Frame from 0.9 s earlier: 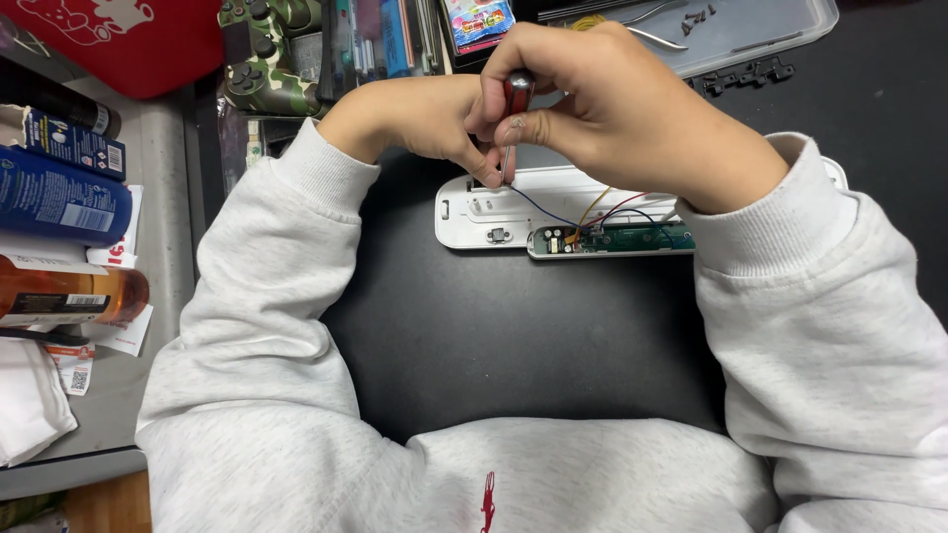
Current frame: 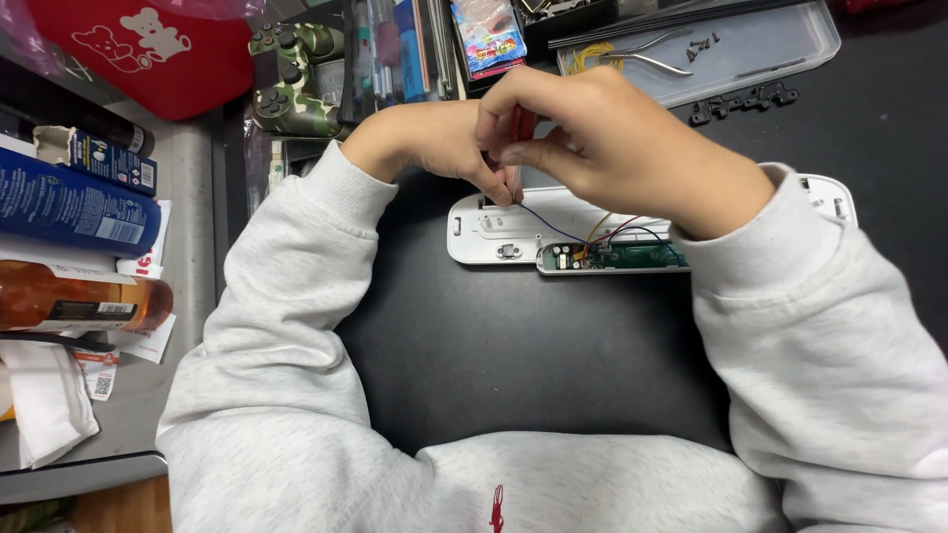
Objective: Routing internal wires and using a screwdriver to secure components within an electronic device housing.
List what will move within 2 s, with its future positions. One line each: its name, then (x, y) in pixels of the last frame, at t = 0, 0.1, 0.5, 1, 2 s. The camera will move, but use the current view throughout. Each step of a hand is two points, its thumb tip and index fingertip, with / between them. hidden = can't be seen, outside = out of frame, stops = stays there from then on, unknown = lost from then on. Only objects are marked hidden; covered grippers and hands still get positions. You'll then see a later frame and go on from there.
red precision screwdriver: (517, 141) (515, 145) (546, 148) stops
left hand: (507, 205)/(520, 198) (511, 204)/(517, 195) (510, 209)/(515, 199) (513, 214)/(523, 204) (518, 146)/(530, 105)
right hand: (510, 154)/(488, 135) (501, 159)/(474, 128) (534, 147)/(524, 99) (520, 154)/(520, 102) (542, 149)/(542, 94)

